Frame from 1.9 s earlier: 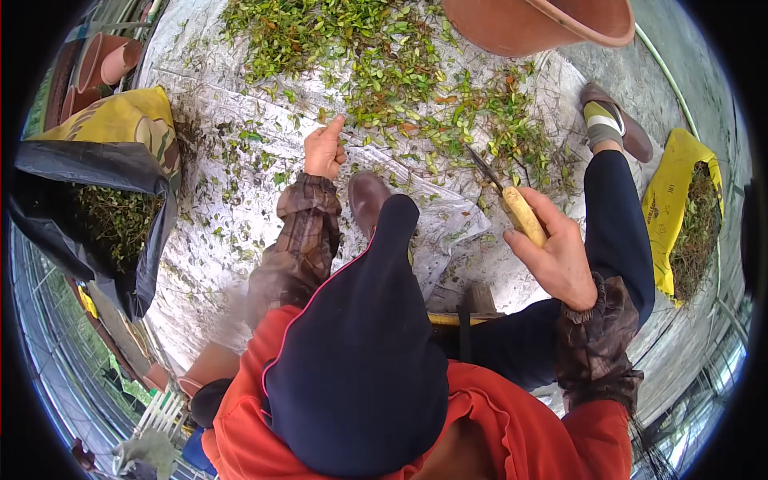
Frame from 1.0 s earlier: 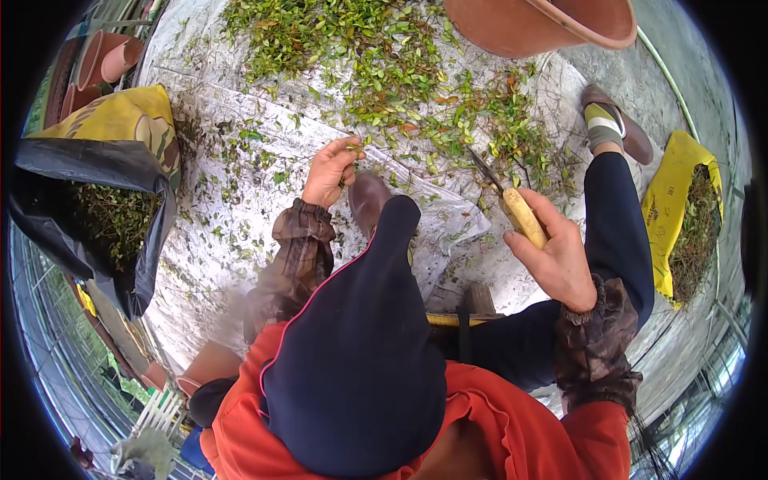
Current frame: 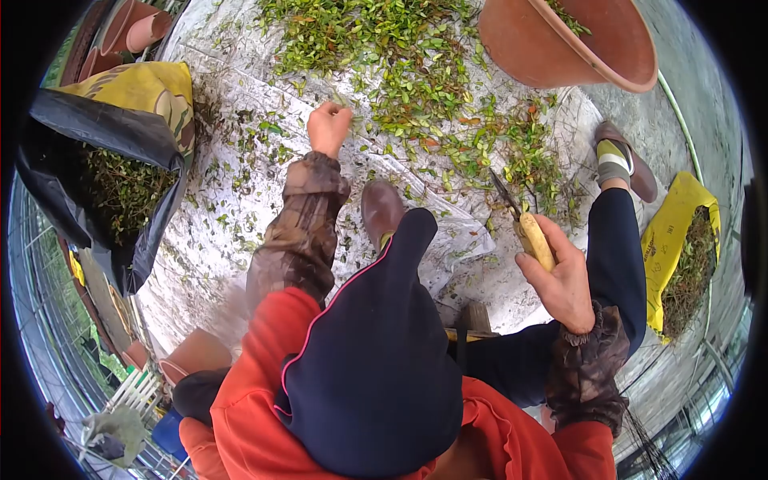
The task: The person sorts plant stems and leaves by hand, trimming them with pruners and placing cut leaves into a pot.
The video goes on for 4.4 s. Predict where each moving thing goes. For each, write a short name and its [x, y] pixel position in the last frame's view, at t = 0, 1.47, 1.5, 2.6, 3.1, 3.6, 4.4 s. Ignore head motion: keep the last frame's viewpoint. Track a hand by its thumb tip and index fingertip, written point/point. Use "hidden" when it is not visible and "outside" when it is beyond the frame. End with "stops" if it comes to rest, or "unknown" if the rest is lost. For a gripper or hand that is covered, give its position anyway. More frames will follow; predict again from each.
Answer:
yellow-handled pruners: [524, 218] [659, 120] [662, 111] [649, 226] [658, 193] [655, 251] [665, 230]
small bunch of leafy sprigs: [343, 106] [326, 181] [318, 183] [437, 94] [474, 88] [500, 138] [506, 128]
left hand: [347, 107]/[342, 110] [347, 187]/[343, 187] [342, 185]/[338, 185] [476, 117]/[471, 102] [509, 117]/[500, 98] [529, 167]/[526, 149] [534, 158]/[529, 137]
right hand: [520, 257]/[531, 219] [639, 169]/[639, 122] [646, 151]/[637, 110] [623, 262]/[630, 220] [635, 234]/[647, 184] [626, 293]/[640, 243] [639, 268]/[657, 218]

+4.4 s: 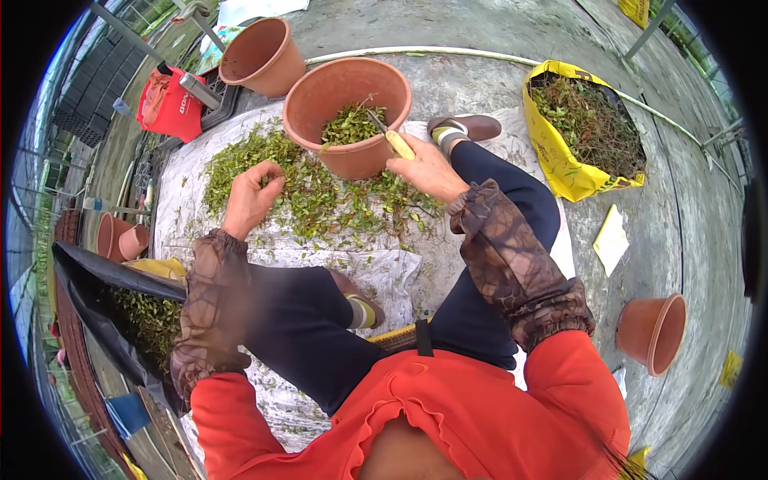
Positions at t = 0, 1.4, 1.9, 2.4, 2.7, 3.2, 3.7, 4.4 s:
yellow-handled pruners: [390, 134] [361, 127] [359, 124] [405, 154] [412, 153] [405, 154] [364, 137] [347, 143]
small bunch of leafy sprigs: [266, 181] [263, 174] [261, 177] [284, 183] [279, 174] [288, 177] [276, 161] [301, 143]
left hand: [279, 181]/[279, 177] [272, 176]/[272, 175] [268, 179]/[269, 177] [293, 189]/[295, 185] [288, 180]/[287, 177] [294, 184]/[297, 179] [282, 164]/[282, 161] [301, 150]/[301, 146]
right hand: [392, 162]/[391, 136] [361, 147]/[365, 135] [357, 140]/[363, 132] [407, 177]/[407, 158] [418, 179]/[419, 159] [408, 178]/[410, 162] [370, 158]/[370, 142] [349, 160]/[351, 151]

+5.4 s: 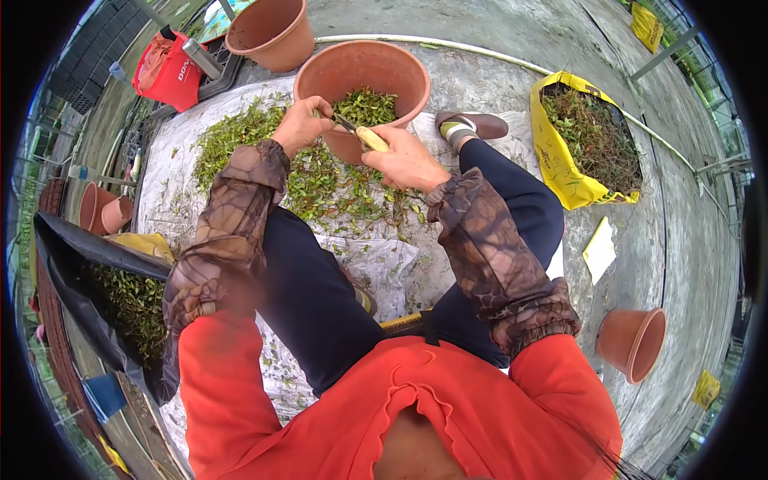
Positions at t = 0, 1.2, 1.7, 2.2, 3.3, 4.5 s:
yellow-handled pruners: [361, 132] [378, 178] [378, 178] [347, 189] [394, 220] [393, 207]
small bunch of leafy sprigs: [328, 115] [333, 157] [336, 158] [331, 136] hidden hidden
left hand: [332, 121]/[330, 115] [331, 165]/[328, 166] [332, 162]/[331, 164] [334, 135]/[334, 136] [280, 83]/[280, 87] [337, 184]/[338, 181]
right hand: [370, 158]/[366, 145] [387, 200]/[385, 179] [389, 201]/[387, 178] [361, 216]/[357, 193] [402, 236]/[399, 219] [405, 223]/[400, 205]

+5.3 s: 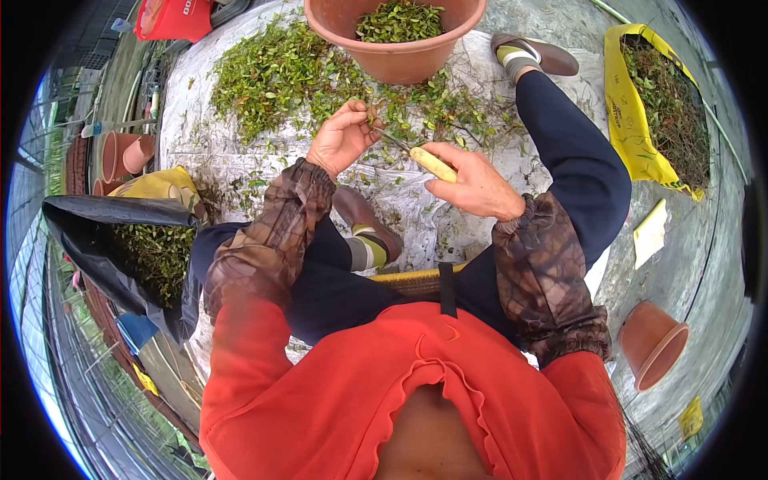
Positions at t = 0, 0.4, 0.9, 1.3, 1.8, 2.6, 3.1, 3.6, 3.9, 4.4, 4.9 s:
yellow-handled pruners: [418, 154] [417, 155] [419, 157] [421, 158] [418, 153] [419, 155] [431, 145] [418, 146] [424, 150] [424, 153] [422, 156]
green leafy sprig: [373, 116] [374, 121] [389, 124] hidden hidden hidden hidden hidden hidden hidden hidden
green leafy sprig: hidden hidden hidden hidden [338, 122] [369, 111] hidden hidden hidden hidden hidden
thin stem with reddish leaves: hidden hidden hidden hidden hidden hidden hidden [361, 134] [369, 125] [374, 118] [378, 119]
left hand: [362, 114]/[360, 108] [365, 114]/[363, 110] [383, 109]/[387, 110] outside [336, 123]/[335, 117] [357, 115]/[362, 114] [287, 47]/[287, 47] [356, 132]/[352, 126] [358, 115]/[358, 116] [362, 112]/[363, 111] [368, 114]/[369, 113]
right hand: [433, 186]/[425, 154] [435, 187]/[424, 153] [438, 182]/[426, 150] [439, 180]/[429, 150] [434, 176]/[427, 147] [439, 179]/[431, 150] [443, 172]/[441, 138] [433, 170]/[429, 140] [437, 175]/[435, 143] [437, 183]/[435, 150] [437, 184]/[432, 155]

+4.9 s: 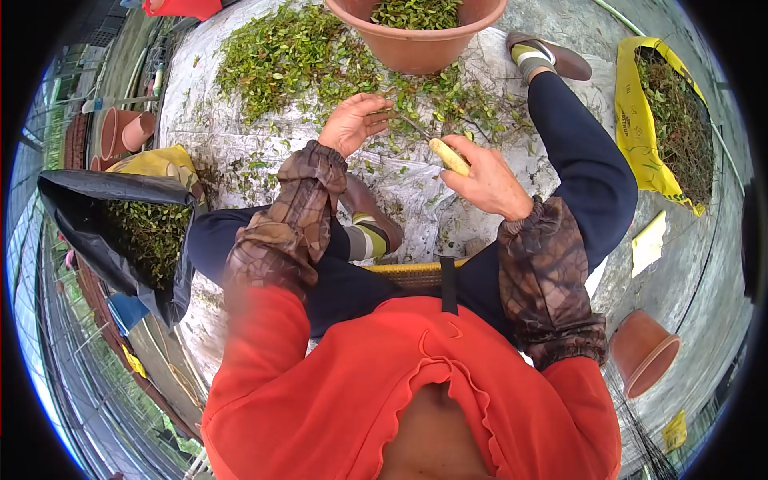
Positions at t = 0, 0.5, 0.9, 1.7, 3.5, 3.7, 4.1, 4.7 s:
yellow-handled pruners: [436, 145] [429, 153] [431, 156] [431, 162] [438, 166] stops
thin stem with reddish leaves: [390, 106] [403, 111] [391, 48] hidden hidden hidden hidden hidden
small leafy cutting: hidden hidden hidden hidden [381, 118] [380, 117] [384, 115] [395, 98]
left hand: [380, 99]/[381, 98] [389, 100]/[390, 99] [380, 33]/[386, 30] [409, 71]/[414, 67] [375, 113]/[379, 98] [374, 111]/[378, 98] [379, 107]/[381, 100] [393, 104]/[396, 99]
right hand: [448, 175]/[445, 145] [449, 176]/[443, 151] [449, 178]/[442, 151] [453, 184]/[447, 157] [460, 187]/[462, 171] stops

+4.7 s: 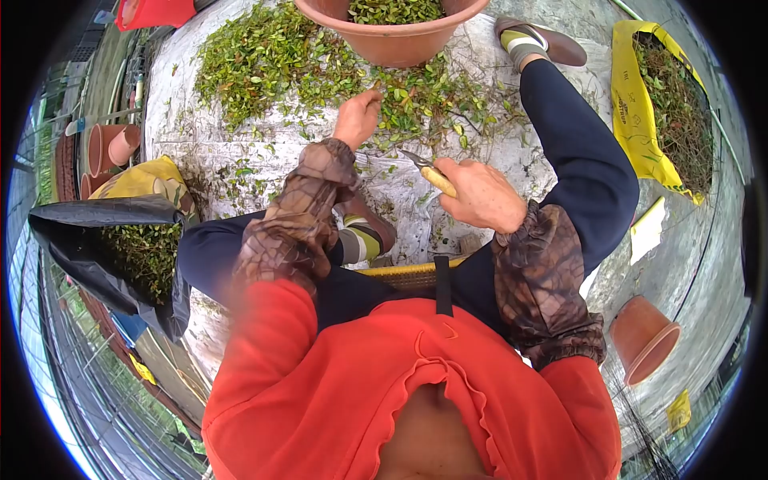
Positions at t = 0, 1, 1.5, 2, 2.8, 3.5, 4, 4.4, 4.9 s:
yellow-handled pruners: [428, 173] [433, 138] [438, 140] [441, 149] [443, 157] [443, 162] [436, 164] [439, 166] [431, 145]
small leafy cutting: [378, 96] [369, 109] [378, 116] hidden hidden hidden hidden hidden hidden
thin stem with pale green leaves: hidden hidden hidden hidden hidden hidden hidden [376, 149] [382, 95]
left hand: [375, 103]/[379, 96] [368, 112]/[361, 99] [379, 127]/[379, 111] outside [368, 107]/[371, 102] [309, 55]/[308, 49] [351, 165]/[344, 168] [372, 148]/[366, 151] [351, 93]/[352, 91]
right hand: [450, 193]/[451, 176] [443, 170]/[444, 145] [450, 168]/[450, 149] [455, 174]/[460, 158] [458, 181]/[462, 160] [459, 184]/[465, 168] [454, 185]/[460, 170] [455, 188]/[460, 173] [443, 179]/[441, 146]

